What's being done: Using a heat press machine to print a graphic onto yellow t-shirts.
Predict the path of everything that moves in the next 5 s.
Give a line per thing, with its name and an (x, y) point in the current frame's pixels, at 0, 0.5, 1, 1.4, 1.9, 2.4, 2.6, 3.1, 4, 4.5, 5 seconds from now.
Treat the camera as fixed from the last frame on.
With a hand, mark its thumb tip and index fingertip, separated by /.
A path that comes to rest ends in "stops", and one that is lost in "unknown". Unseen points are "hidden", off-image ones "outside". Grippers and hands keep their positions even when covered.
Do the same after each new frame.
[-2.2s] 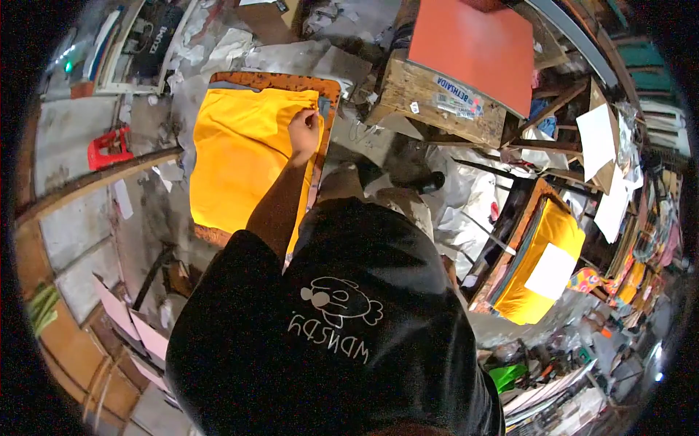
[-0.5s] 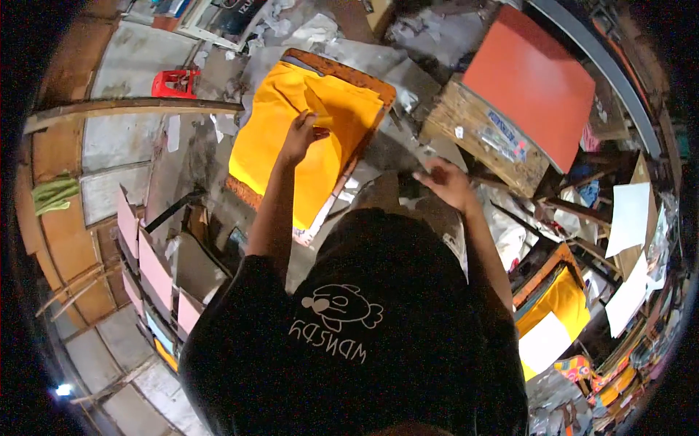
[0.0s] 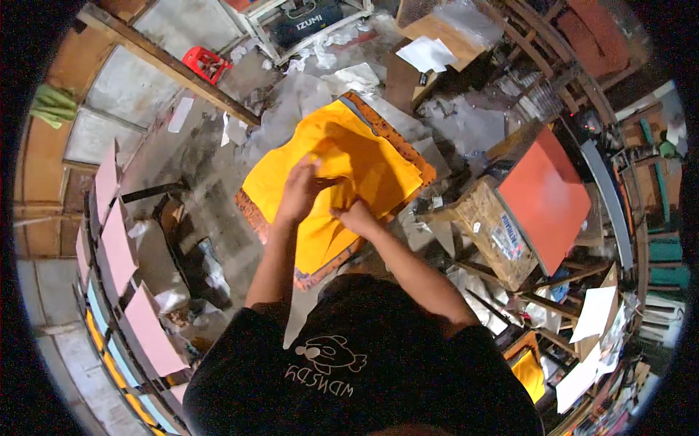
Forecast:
yellow t-shirt with bunny print: (328, 180) (384, 210) (575, 245) (571, 285) (537, 278) (574, 193) (551, 177) (542, 184) (546, 204) stops
left hand: (298, 173)/(309, 165) (253, 160)/(276, 130) (456, 88)/(462, 97) (424, 98)/(435, 106) (502, 61)/(501, 73) (493, 99)/(495, 99) (478, 118)/(475, 119) (467, 129)/(464, 133) (493, 195)/(499, 177) (482, 254)/(479, 243) (578, 272)/(572, 273)
right hand: (322, 214)/(329, 203) (447, 227)/(452, 225) (595, 292)/(595, 289) (592, 347)/(594, 342) (621, 319)/(620, 314) (602, 265)/(606, 264) (566, 244)/(571, 242) (555, 257)/(560, 255) (504, 285)/(507, 285) (501, 264)/(510, 257) (470, 318)/(470, 319)

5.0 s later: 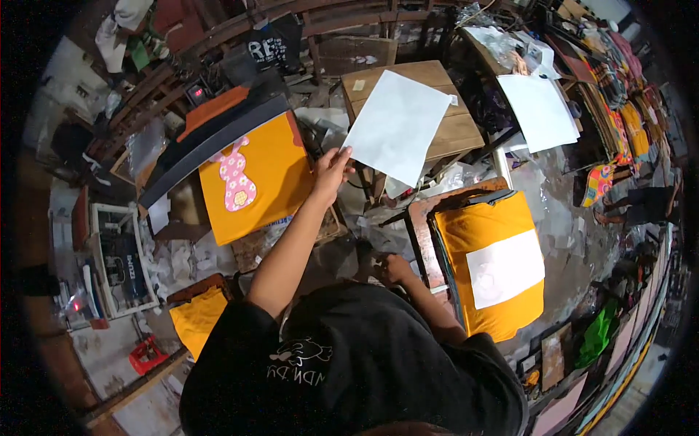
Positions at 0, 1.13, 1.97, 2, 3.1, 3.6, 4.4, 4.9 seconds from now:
white paper sheet: (398, 125) (245, 172) (248, 170) (248, 169) (228, 184) hidden hidden hidden
white paper sheet: (506, 268) (506, 268) (506, 268) (506, 268) (506, 268) (506, 268) (506, 268) (531, 270)
black heat press lid with cloth-wrapped handle: (214, 133) (214, 133) (214, 133) (214, 133) (228, 121) (264, 168) (258, 151) (258, 151)
left hand: (346, 150)/(348, 156) (233, 203)/(235, 202) (238, 203)/(238, 207) (237, 203)/(237, 208) outside (253, 190)/(227, 165) (405, 283)/(418, 261) (435, 294)/(450, 281)
right hand: (378, 271)/(383, 267) (383, 263)/(383, 258) (406, 282)/(406, 275) (407, 283)/(407, 277) (397, 272)/(398, 267) (399, 293)/(403, 289) (481, 294)/(472, 296) (513, 285)/(504, 298)

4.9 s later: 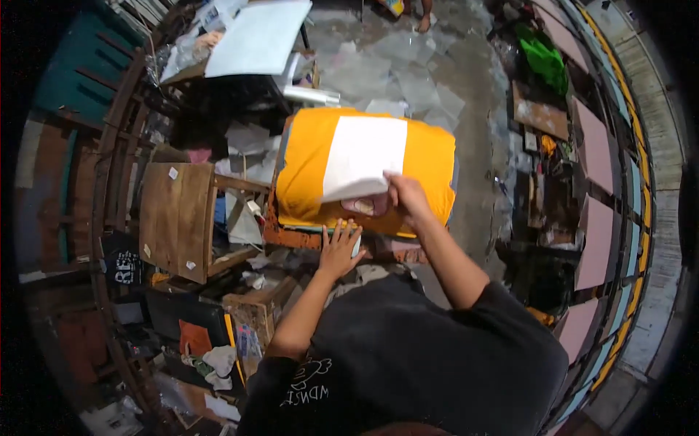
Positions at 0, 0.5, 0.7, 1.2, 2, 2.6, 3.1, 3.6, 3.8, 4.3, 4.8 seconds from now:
white paper sheet: (365, 158) (358, 112) (373, 85) (377, 114) (177, 224) (173, 231) stops
black heat press lid with cloth-wrapped handle: (191, 332) (191, 332) (191, 332) (191, 332) (191, 332) (195, 343) (198, 343) (197, 365) (186, 361) (166, 348) (160, 368)
orange cloth: (194, 338) (194, 338) (194, 338) (194, 338) (194, 338) (194, 338) (194, 338) (194, 338) (175, 343) (137, 334) (188, 306)
left hand: (364, 251)/(359, 228) (361, 258)/(359, 236) (361, 260)/(360, 237) (293, 170)/(304, 157) (162, 258)/(162, 256) (220, 353)/(213, 362) (226, 362)/(215, 364) (157, 399)/(142, 392) (115, 404)/(101, 397) unknown
right hand: (387, 173)/(395, 192) (385, 74)/(380, 76) (403, 42)/(400, 46) (337, 144)/(335, 166) (343, 169)/(361, 138) (333, 175)/(342, 146) (262, 278)/(262, 272) (186, 357)/(176, 350) (176, 360)/(168, 355) (131, 352)/(129, 343) (157, 318)/(161, 311)

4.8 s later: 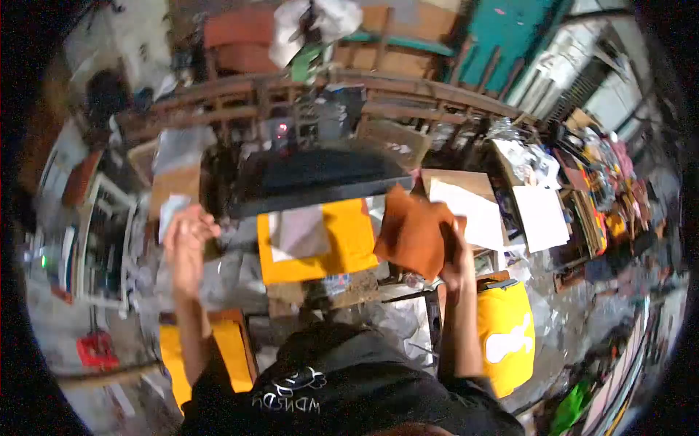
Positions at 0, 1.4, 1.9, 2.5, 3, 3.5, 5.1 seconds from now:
orange cloth: (415, 232) (308, 207) (325, 185) (325, 232) (313, 249) (375, 182) (332, 160)
left hand: (188, 227)/(199, 210) (238, 349)/(220, 347) (236, 348)/(218, 344) (237, 348)/(218, 344) (237, 347)/(218, 343) (236, 345)/(217, 342) (236, 287)/(236, 289)
right hand: (456, 221)/(436, 214) (293, 228)/(290, 209) (306, 199)/(313, 187) (318, 258)/(314, 244) (306, 268)/(304, 255) (387, 155)/(388, 150) (385, 262)/(382, 269)

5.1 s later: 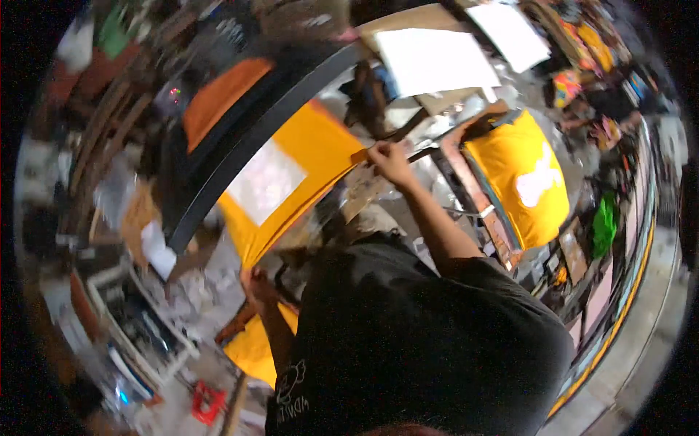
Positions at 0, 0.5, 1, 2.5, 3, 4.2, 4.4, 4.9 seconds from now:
yellow t-shirt with bunny print: (286, 180) (349, 232) (523, 251) (583, 156) (587, 161) (539, 181) (540, 182) (546, 183)
white paper sheet: (265, 181) (329, 222) (503, 234) hidden hidden (525, 165) stops
left hand: (248, 277)/(250, 280) (196, 310)/(207, 295) (389, 126)/(413, 123) (556, 62)/(555, 70) (554, 65)/(553, 73) (444, 134)/(439, 141) (438, 130)/(433, 138) (468, 165)/(466, 159)
right hand: (363, 151)/(364, 160) (473, 196)/(475, 191) (591, 270)/(591, 262) (610, 216)/(607, 209) (610, 224)/(607, 216) (524, 251)/(523, 250) (527, 254)/(525, 253) (512, 236)/(511, 236)

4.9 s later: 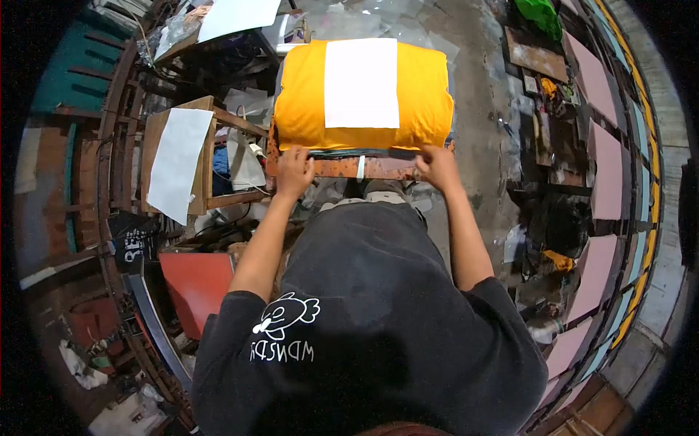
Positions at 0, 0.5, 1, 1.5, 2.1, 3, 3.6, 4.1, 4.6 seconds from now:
yellow t-shirt with bunny print: (363, 96) (364, 95) (354, 97) (333, 115) stops
yellow t-shirt: hidden hidden hidden hidden (352, 386) (369, 401) (361, 380) (357, 398) (370, 403)
left hand: (308, 157)/(301, 154) (286, 138)/(278, 141) (283, 145)/(279, 157) (287, 166)/(280, 173) (341, 319)/(345, 320) (309, 361)/(308, 363) (306, 355)/(309, 359) (325, 361)/(325, 358) (328, 363)/(332, 361)
right hand: (420, 157)/(423, 155) (440, 143)/(448, 149) (443, 148)/(449, 155) (406, 168)/(411, 160) (363, 154)/(356, 149) (359, 275)/(349, 267) (351, 274)/(345, 275) (337, 302)/(332, 299) (326, 372)/(320, 363)

